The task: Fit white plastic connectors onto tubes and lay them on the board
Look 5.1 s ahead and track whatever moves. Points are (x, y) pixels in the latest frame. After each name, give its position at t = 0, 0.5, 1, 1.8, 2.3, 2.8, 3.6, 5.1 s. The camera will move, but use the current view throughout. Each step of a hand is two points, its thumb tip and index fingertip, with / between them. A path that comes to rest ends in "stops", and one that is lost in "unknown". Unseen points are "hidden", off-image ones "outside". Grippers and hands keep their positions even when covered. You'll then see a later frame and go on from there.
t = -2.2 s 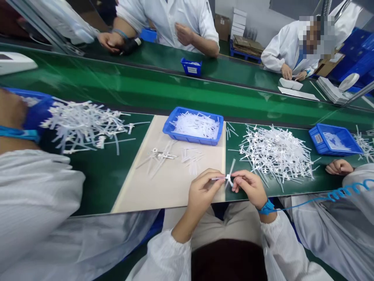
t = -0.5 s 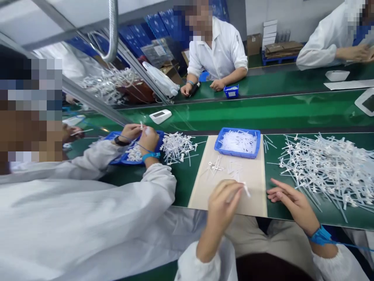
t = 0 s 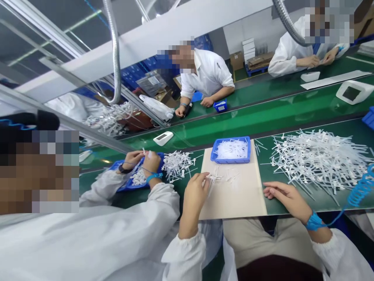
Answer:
left hand: (206, 179)/(210, 174) (220, 186)/(222, 180) (224, 186)/(225, 183) (277, 167)/(280, 164) (274, 172)/(279, 171) (274, 185)/(281, 187) (275, 185)/(271, 184) (276, 184)/(274, 183)
right hand: (270, 189)/(263, 185) (269, 189)/(262, 187) (267, 190)/(261, 187) (282, 179)/(271, 180) (281, 185)/(272, 184) (290, 190)/(286, 188) (279, 185)/(277, 180) (279, 185)/(277, 186)

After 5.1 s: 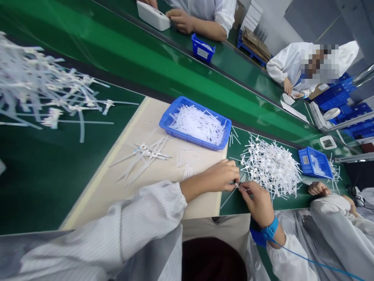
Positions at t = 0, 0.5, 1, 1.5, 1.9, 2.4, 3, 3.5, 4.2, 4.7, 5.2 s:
white connector with tubes: (237, 185) (236, 186) (236, 185) (237, 185) (237, 186) (242, 166) (244, 182) (244, 181) (245, 179) (243, 178) (239, 177)
left hand: (235, 187)/(234, 185) (236, 188)/(233, 185) (236, 187)/(233, 186) (236, 187)/(234, 185) (237, 188)/(234, 185) (245, 170)/(241, 173) (246, 181)/(241, 180) (245, 182)/(243, 182) (244, 179)/(244, 182) (244, 178)/(245, 180) unknown
right hand: (241, 189)/(237, 189) (241, 188)/(237, 189) (239, 188)/(236, 194) (241, 188)/(238, 191) (240, 187)/(237, 192) (261, 179)/(258, 174) (246, 183)/(243, 177) (246, 184)/(243, 180) (249, 182)/(247, 179) (240, 183)/(238, 174) (242, 179)/(237, 174)

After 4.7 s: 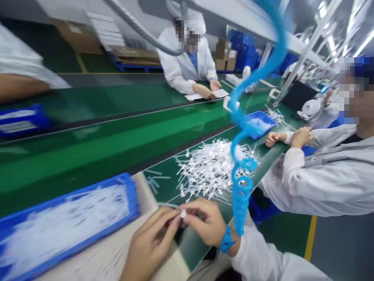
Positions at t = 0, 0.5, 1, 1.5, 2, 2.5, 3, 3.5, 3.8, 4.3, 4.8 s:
white connector with tubes: (183, 214) (185, 212) (187, 210) (187, 215) (185, 215) outside outside hidden hidden hidden hidden
right hand: (183, 223)/(180, 212) (184, 216)/(186, 208) (189, 216)/(183, 207) (189, 218)/(179, 215) (190, 217)/(185, 207) (190, 215)/(183, 211) (189, 219)/(183, 219) (188, 219)/(182, 220) (189, 218)/(181, 221) (186, 226)/(177, 229) (182, 230)/(179, 230)

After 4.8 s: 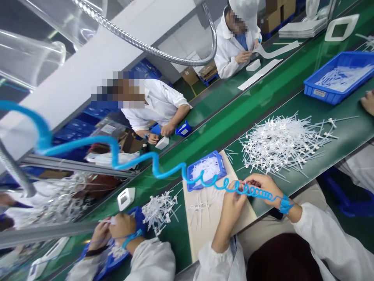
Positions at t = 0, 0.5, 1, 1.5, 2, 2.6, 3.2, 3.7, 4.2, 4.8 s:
white connector with tubes: hidden hidden (249, 172) (248, 176) (249, 188) (248, 185) (246, 185) stops
left hand: (245, 190)/(247, 190) (241, 174)/(243, 167) (241, 174)/(243, 172) (241, 178)/(246, 176) (243, 189)/(250, 191) (246, 188)/(250, 188) (246, 188)/(248, 183) (247, 187)/(247, 183) (247, 186)/(245, 185) (247, 186)/(243, 185)
right hand: (244, 187)/(243, 187) (247, 185)/(250, 188) (250, 174)/(251, 180) (257, 172)/(258, 174) (255, 180)/(258, 179) (253, 180)/(255, 180) (249, 184)/(251, 186) (249, 184)/(251, 183) (250, 184)/(253, 185) (248, 184)/(251, 188)

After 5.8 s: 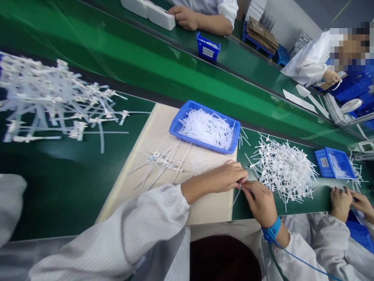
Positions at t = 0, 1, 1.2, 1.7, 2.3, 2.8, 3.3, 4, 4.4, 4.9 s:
white connector with tubes: (240, 185) (241, 186) (240, 186) (246, 184) (244, 190) (245, 185) (245, 187) (246, 193) (249, 191) (182, 175)
left hand: (242, 188)/(239, 185) (242, 187)/(239, 185) (243, 187)/(239, 185) (248, 188)/(249, 179) (247, 193)/(241, 190) (246, 190)/(244, 189) (242, 185)/(237, 186) (250, 193)/(242, 193) (253, 195)/(249, 196) (180, 169)/(177, 168)
right hand: (245, 188)/(239, 189) (245, 187)/(241, 192) (243, 186)/(240, 191) (263, 187)/(259, 178) (249, 193)/(252, 187) unknown

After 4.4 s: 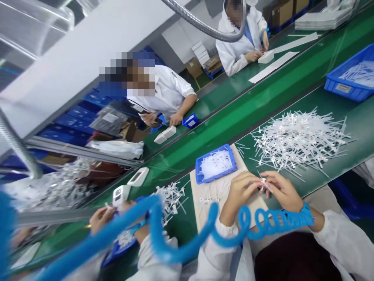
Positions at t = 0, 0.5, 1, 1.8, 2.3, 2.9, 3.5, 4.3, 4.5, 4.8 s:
white connector with tubes: (264, 181) (216, 200) (217, 201) hidden hidden hidden hidden hidden hidden hidden
short translucent tube: hidden hidden hidden hidden hidden hidden hidden (254, 168) (258, 182) (262, 182)
left hand: (260, 183)/(263, 185) (209, 198)/(210, 198) (210, 196)/(211, 193) (217, 185)/(220, 180) (217, 187)/(219, 183) (236, 181)/(237, 178) (258, 174)/(256, 164) (251, 172)/(254, 170) (256, 183)/(260, 182) (264, 183)/(268, 181)
right hand: (264, 183)/(260, 177) (266, 181)/(261, 179) (265, 183)/(261, 181) (265, 183)/(261, 183) (266, 183)/(261, 184) (264, 182)/(260, 180) (268, 175)/(263, 176) (270, 190)/(265, 191) (273, 192)/(268, 192) (274, 177)/(271, 176)

